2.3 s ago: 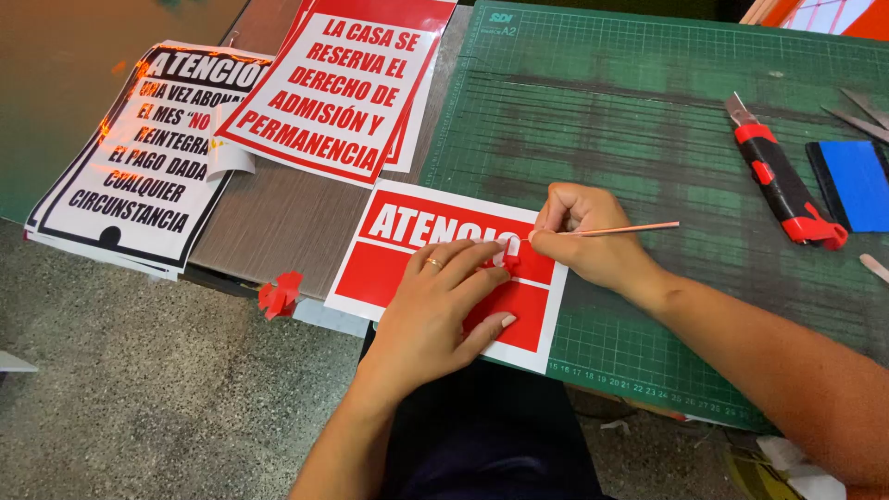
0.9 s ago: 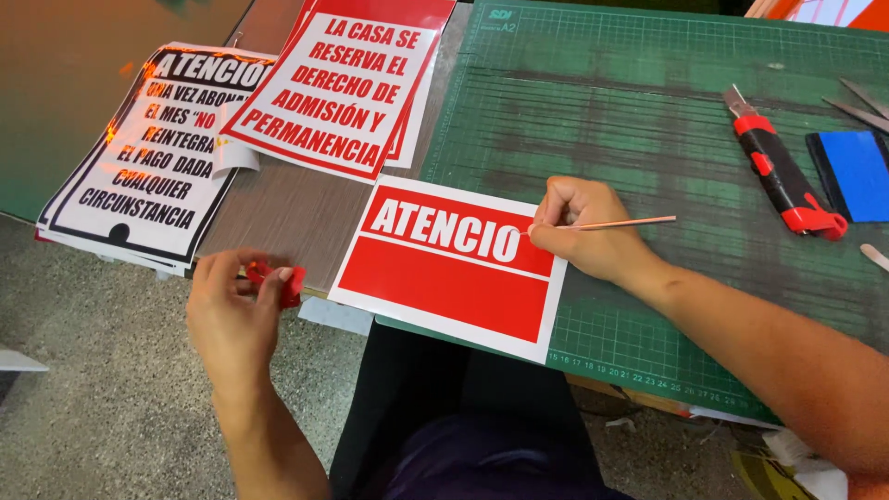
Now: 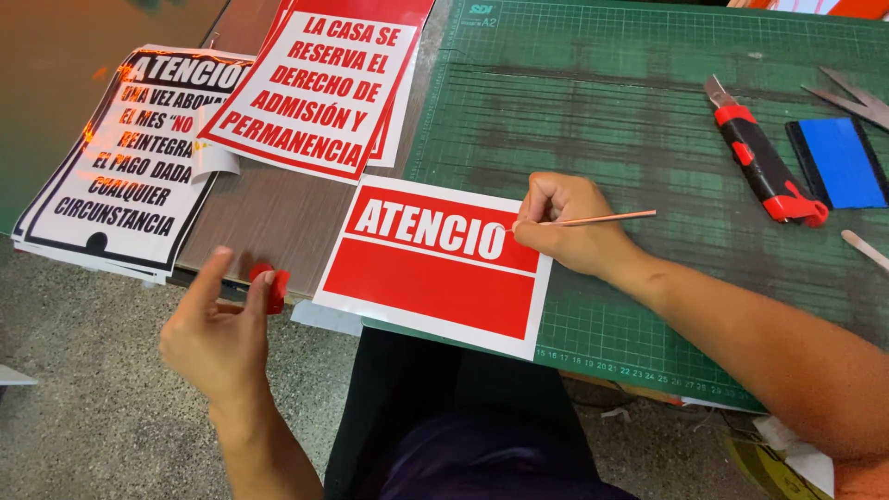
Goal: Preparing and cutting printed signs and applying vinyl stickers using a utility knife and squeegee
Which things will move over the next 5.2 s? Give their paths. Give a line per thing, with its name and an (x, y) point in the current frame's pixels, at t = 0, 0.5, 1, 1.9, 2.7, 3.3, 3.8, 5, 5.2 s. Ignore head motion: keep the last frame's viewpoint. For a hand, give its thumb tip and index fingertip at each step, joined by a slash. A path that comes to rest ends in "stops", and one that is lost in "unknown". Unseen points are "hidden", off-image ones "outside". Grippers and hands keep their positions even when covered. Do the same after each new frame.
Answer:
metal weeding pick: (579, 222) (581, 206) (578, 257) (606, 217) (329, 254) (642, 257) (597, 308) (649, 257) (647, 255)
tiny red vinyl accent: hidden hidden (510, 219) (517, 211) (283, 290) hidden hidden hidden hidden
left hand: (268, 269)/(225, 254) (526, 367)/(502, 280) (529, 382)/(517, 265) (533, 380)/(515, 262) (510, 372)/(498, 263) (528, 381)/(500, 258) (531, 377)/(503, 264) (543, 320)/(515, 238) (541, 320)/(524, 249)
right hand: (523, 230)/(540, 228) (523, 196)/(537, 191) (529, 235)/(548, 242) (546, 196)/(576, 210) (291, 278)/(294, 279) (564, 244)/(588, 242) (537, 286)/(563, 292) (590, 255)/(607, 257) (581, 248)/(605, 253)

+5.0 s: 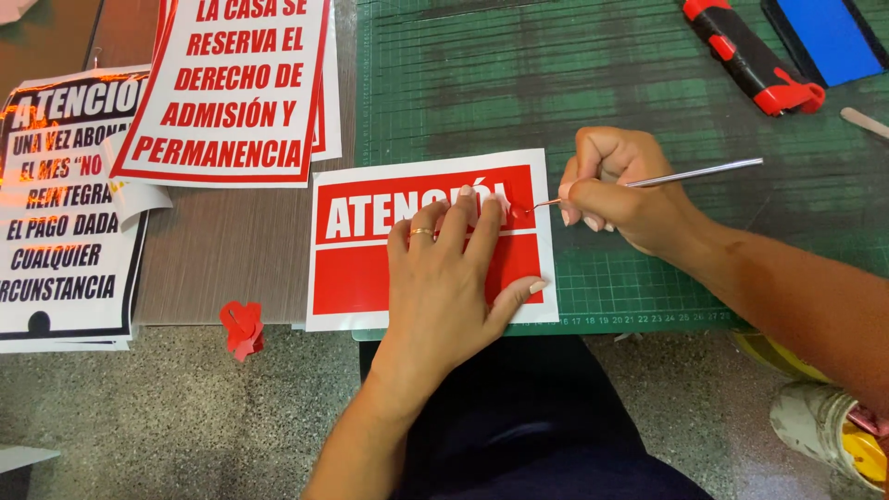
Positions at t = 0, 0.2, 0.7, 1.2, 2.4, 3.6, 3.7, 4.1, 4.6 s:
metal weeding pick: (645, 183) (642, 181) (651, 172) (659, 164) (669, 161) (624, 199) (623, 220) (618, 220) (617, 240)
red vinyl letter N: (514, 206) (515, 205) (520, 204) (523, 191) (526, 180) (489, 244) (477, 246) (224, 327) (255, 320)
left hand: (545, 282)/(493, 199) (543, 282)/(506, 208) (542, 283)/(506, 209) (544, 285)/(505, 213) (540, 283)/(488, 208) (458, 253)/(465, 247) (453, 251)/(458, 252) (197, 332)/(209, 351) (236, 310)/(253, 351)
right hand: (579, 197)/(598, 195) (568, 191)/(595, 191) (585, 187)/(603, 186) (590, 172)/(613, 172) (601, 151)/(620, 154) (555, 199)/(560, 180) (542, 218)/(551, 206) (548, 199)/(551, 186) (548, 215)/(552, 209)

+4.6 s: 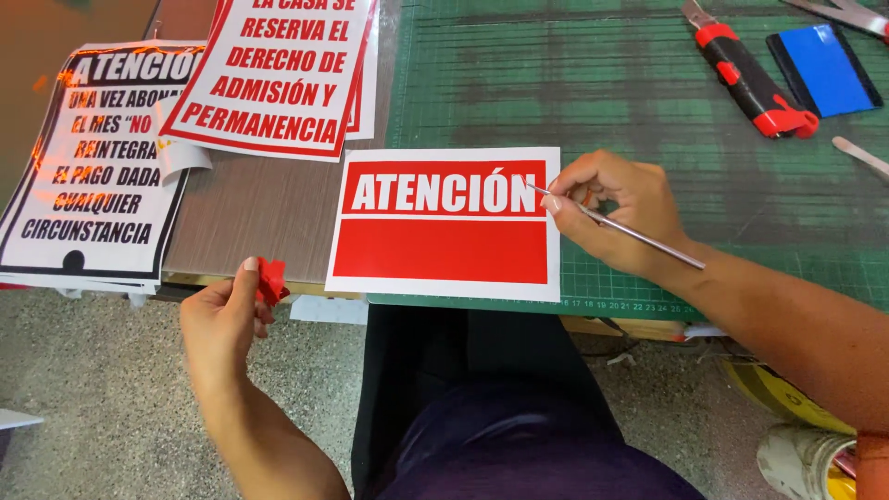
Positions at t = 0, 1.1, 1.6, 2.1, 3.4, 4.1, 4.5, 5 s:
metal weeding pick: (615, 225) (616, 233) (619, 197) (575, 170) (519, 216) (538, 198) (533, 180) (534, 182)
red ATENCIÓN vinyl sheet: (447, 222) (487, 212) (533, 191) (536, 180) stops
left hand: (254, 264)/(265, 305) (510, 341)/(476, 264) (535, 327)/(518, 236) (461, 233)/(453, 172) (448, 244)/(440, 199) stops
right hand: (555, 197)/(559, 193) (558, 216)/(546, 213) (555, 179)/(553, 154) (508, 194)/(525, 189) (471, 208)/(493, 216) (486, 202)/(496, 198) (495, 205)/(472, 204) (495, 203)/(474, 205)

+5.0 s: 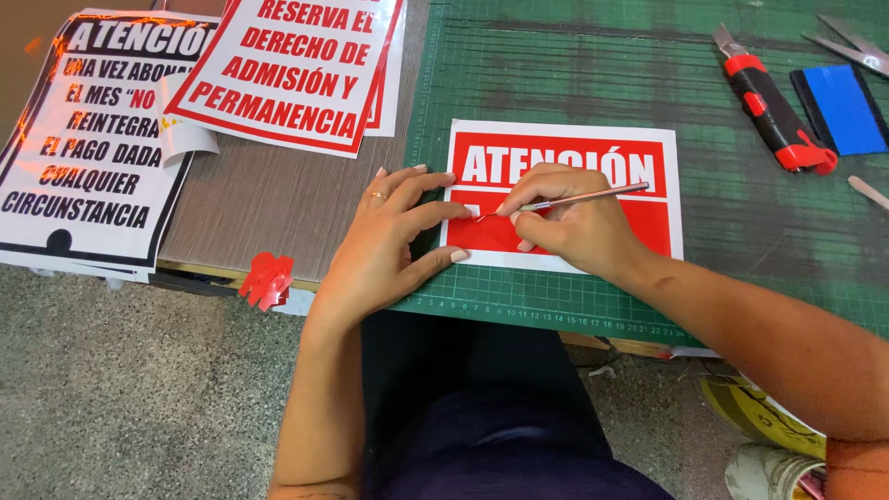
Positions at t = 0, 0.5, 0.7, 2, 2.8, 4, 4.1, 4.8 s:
metal weeding pick: (561, 201) (564, 203) (581, 185) (575, 193) (576, 228) (619, 211) (625, 217) (629, 217)
red vinyl letter A: (474, 222) (474, 227) (473, 228) (267, 273) hidden hidden hidden hidden
red vinyl letter T: hidden hidden hidden (495, 225) (495, 225) (513, 223) stops
left hand: (466, 255)/(470, 213) (465, 257)/(469, 219) (464, 256)/(469, 233) (285, 260)/(270, 261) (455, 233)/(464, 210) (464, 230)/(477, 215) (466, 229)/(479, 214) (466, 233)/(484, 200)
right hand: (519, 220)/(498, 220) (520, 223)/(502, 223) (533, 199)/(522, 198) (522, 198)/(513, 192) (528, 221)/(535, 214) (549, 212)/(565, 217) (551, 215)/(570, 220) (555, 210)/(578, 217)

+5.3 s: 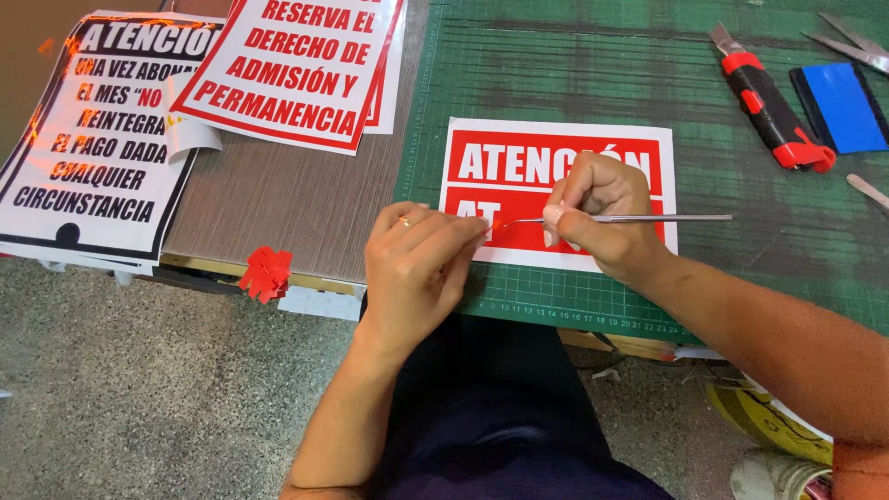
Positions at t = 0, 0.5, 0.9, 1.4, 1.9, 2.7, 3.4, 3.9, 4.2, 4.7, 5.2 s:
metal weeding pick: (617, 218) (612, 213) (641, 193) (594, 208) (552, 250) (569, 210) (592, 187) (596, 202) stops
red vinyl letter T: (496, 224) (264, 263) (275, 269) hidden hidden hidden hidden hidden hidden hidden hidden
red vinyl letter E: hidden (507, 223) (507, 223) (507, 223) (507, 223) (478, 206) (490, 185) (435, 200) (261, 264) (271, 264) (272, 266)
left hand: (474, 237)/(486, 229) (251, 258)/(218, 250) (270, 257)/(190, 274) (480, 300)/(465, 244) (452, 252)/(458, 227) (451, 255)/(457, 239) (469, 241)/(458, 191) (393, 219)/(421, 214) (237, 284)/(246, 263) (269, 272)/(263, 281) (262, 273)/(254, 282)
right hand: (542, 213)/(568, 216) (541, 207)/(569, 213) (568, 164)/(587, 180) (523, 207)/(538, 200) (494, 241)/(520, 245) (499, 205)/(534, 210) (544, 167)/(569, 175) (533, 194)/(565, 198) stops

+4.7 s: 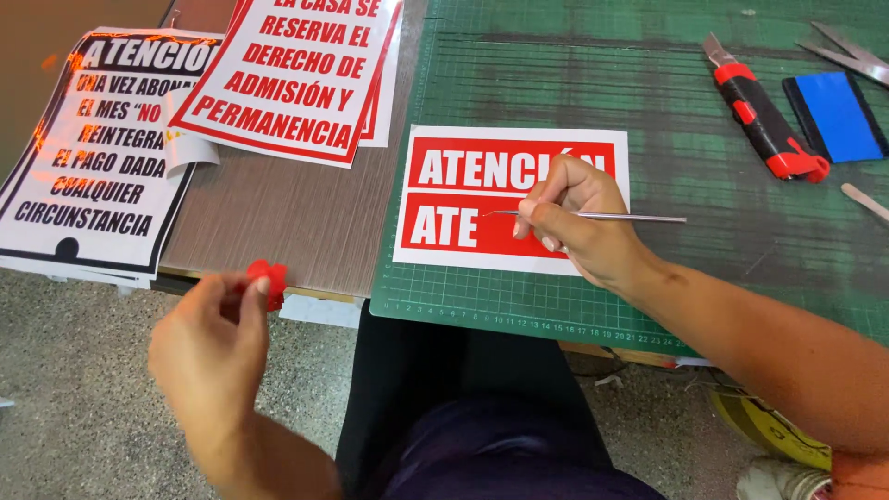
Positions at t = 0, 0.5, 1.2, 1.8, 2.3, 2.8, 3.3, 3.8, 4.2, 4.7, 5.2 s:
metal weeding pick: (585, 215) (585, 215) (578, 258) (570, 245) (608, 209) (621, 201) (631, 192) (621, 197) (611, 196) stops
red vinyl letter N: (492, 231) (492, 231) (492, 231) (492, 231) (502, 229) (506, 224) (517, 220) (508, 230) (328, 267) (244, 267) (250, 271)
left hand: (260, 284)/(255, 294) (255, 285)/(247, 294) (439, 286)/(413, 248) (505, 328)/(479, 262) (524, 315)/(489, 242) (525, 315)/(488, 242) (521, 285)/(481, 227) (494, 231)/(497, 232) (336, 264)/(324, 263) (266, 263)/(242, 271) (317, 279)/(212, 242)
right hand: (523, 206)/(551, 210) (524, 204)/(551, 209) (513, 254)/(535, 251) (509, 249)/(537, 250) (535, 212)/(565, 213) (552, 209)/(582, 206) (565, 190)/(589, 194) (547, 203)/(575, 201) (545, 199)/(567, 193) stops

